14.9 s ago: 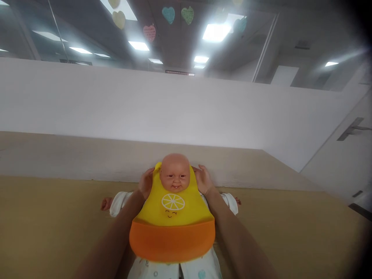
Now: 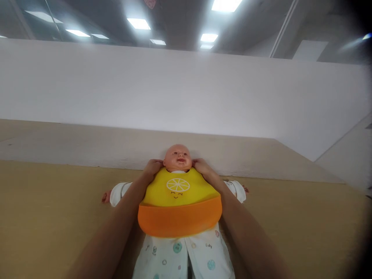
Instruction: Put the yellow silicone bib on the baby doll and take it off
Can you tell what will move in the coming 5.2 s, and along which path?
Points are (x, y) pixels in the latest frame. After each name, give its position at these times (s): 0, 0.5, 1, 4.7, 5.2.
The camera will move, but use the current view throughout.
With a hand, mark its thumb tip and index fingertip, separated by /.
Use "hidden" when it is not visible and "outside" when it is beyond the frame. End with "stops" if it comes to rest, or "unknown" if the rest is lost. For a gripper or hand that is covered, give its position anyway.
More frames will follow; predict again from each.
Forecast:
baby doll in white pajamas: (183, 242) (182, 239) (182, 239) (182, 239) (177, 230)
left hand: (166, 166)/(168, 167) (166, 165)/(170, 161) (164, 165)/(166, 156) (116, 222)/(116, 230) (116, 188)/(112, 185)
right hand: (191, 166)/(188, 169) (191, 166)/(188, 167) (190, 164)/(185, 164) (249, 246)/(253, 249) (236, 187)/(241, 197)

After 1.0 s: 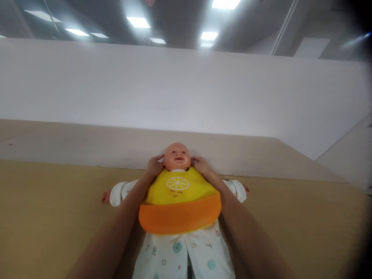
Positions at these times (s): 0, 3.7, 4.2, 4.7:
baby doll in white pajamas: (182, 238) (182, 238) (177, 229) (179, 226)
left hand: (164, 164)/(166, 155) (116, 221)/(116, 229) (116, 187)/(112, 184) (105, 193)/(106, 189)
right hand: (190, 164)/(185, 163) (249, 245)/(253, 248) (236, 186)/(241, 196) (245, 191)/(248, 201)

